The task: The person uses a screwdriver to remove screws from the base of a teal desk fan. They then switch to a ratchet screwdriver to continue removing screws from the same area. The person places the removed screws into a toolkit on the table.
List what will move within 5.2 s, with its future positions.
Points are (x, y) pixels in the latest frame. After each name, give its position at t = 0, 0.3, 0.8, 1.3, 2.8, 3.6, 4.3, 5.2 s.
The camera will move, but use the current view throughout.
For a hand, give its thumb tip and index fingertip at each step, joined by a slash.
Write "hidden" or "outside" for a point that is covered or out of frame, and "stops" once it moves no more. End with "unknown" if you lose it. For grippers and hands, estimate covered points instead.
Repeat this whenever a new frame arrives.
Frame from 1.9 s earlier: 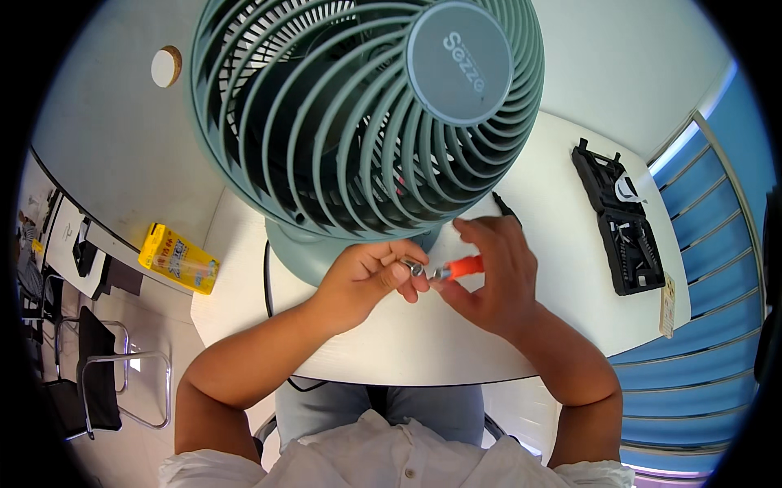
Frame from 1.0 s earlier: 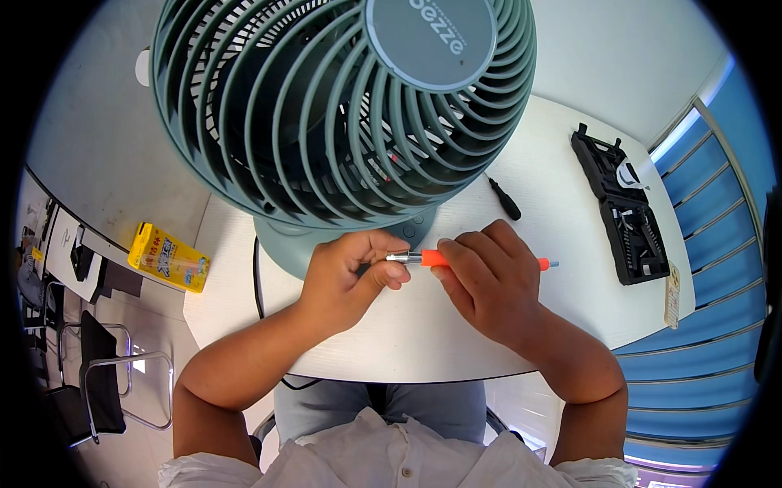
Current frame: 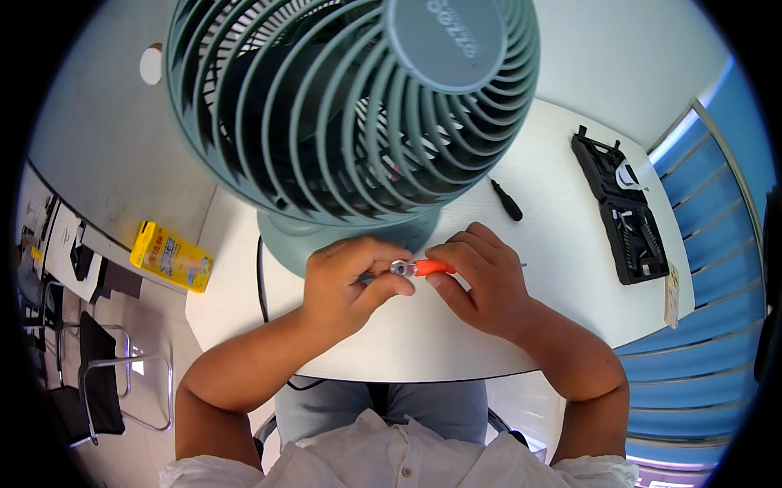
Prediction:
orange screwdriver handle: (462, 266) (450, 296) (624, 223) (645, 246) (652, 228) (643, 239) (659, 227) (632, 231)
chrome socket adapter: (400, 268) (371, 294) hidden hidden hidden hidden hidden hidden
left hand: (412, 285)/(396, 259) (405, 306)/(379, 292) (408, 322)/(411, 280) (404, 313)/(403, 279) (412, 304)/(418, 267) (402, 309)/(402, 272) (396, 307)/(396, 273) (405, 304)/(408, 274)
right hand: (430, 278)/(436, 256) (405, 317)/(406, 297) (602, 209)/(604, 197) (631, 244)/(638, 244) (641, 227)/(643, 221) (628, 235)/(632, 229) (642, 217)/(640, 214) (622, 228)/(618, 218)

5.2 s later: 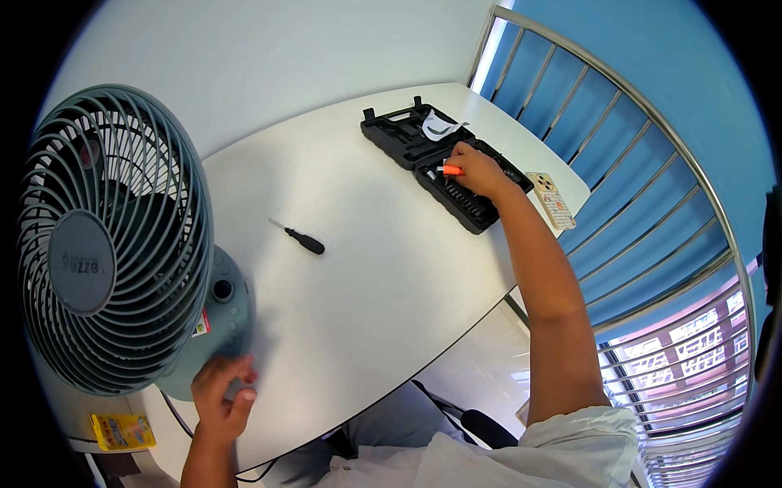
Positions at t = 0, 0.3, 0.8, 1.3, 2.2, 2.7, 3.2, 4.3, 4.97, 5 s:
orange screwdriver handle: (470, 173) (479, 170) (295, 309) (278, 319) (295, 318) (290, 316) (291, 318) (291, 314) (292, 325) (292, 325)
dark metal screwdriver bit: hidden hidden (263, 334) (236, 347) (252, 358) (242, 352) stops
left hand: (255, 388)/(247, 361) (258, 385)/(250, 360) (253, 368)/(252, 342) (237, 357)/(233, 356) (260, 364)/(246, 360) (247, 357)/(236, 356) (235, 352)/(238, 367) (232, 354)/(235, 362) (246, 360)/(235, 360) (247, 360)/(235, 360)
right hand: (459, 177)/(449, 171) (461, 174)/(456, 165) (283, 330)/(262, 326) (260, 348)/(251, 324) (278, 355)/(271, 338) (269, 348)/(267, 331) (269, 350)/(260, 333) (270, 344)/(259, 327) (268, 354)/(265, 337) (268, 354)/(265, 337)

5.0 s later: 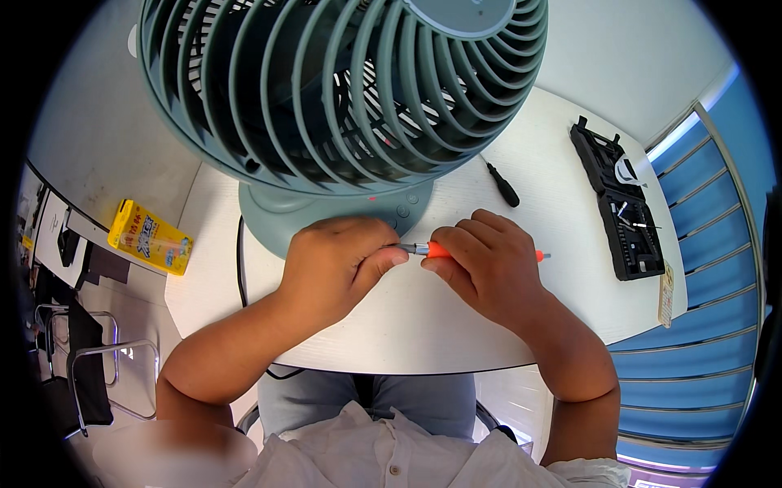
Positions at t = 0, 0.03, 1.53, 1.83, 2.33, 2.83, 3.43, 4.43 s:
orange screwdriver handle: (480, 253) (480, 253) (465, 253) (466, 252) (467, 253) (462, 254) (465, 270) (528, 207)
dark metal screwdriver bit: (402, 248) (402, 248) (401, 256) (395, 254) (400, 248) (402, 252) (413, 269) (431, 242)
left hand: (405, 256)/(388, 248) (405, 257)/(388, 248) (405, 269)/(391, 247) (408, 266)/(391, 246) (404, 258)/(385, 246) (400, 263)/(390, 244) (405, 280)/(397, 264) (400, 272)/(403, 233)
right hand: (427, 265)/(442, 246) (427, 265)/(441, 246) (428, 271)/(439, 248) (428, 272)/(440, 248) (426, 269)/(440, 248) (434, 264)/(440, 254) (439, 269)/(443, 281) (492, 233)/(480, 221)

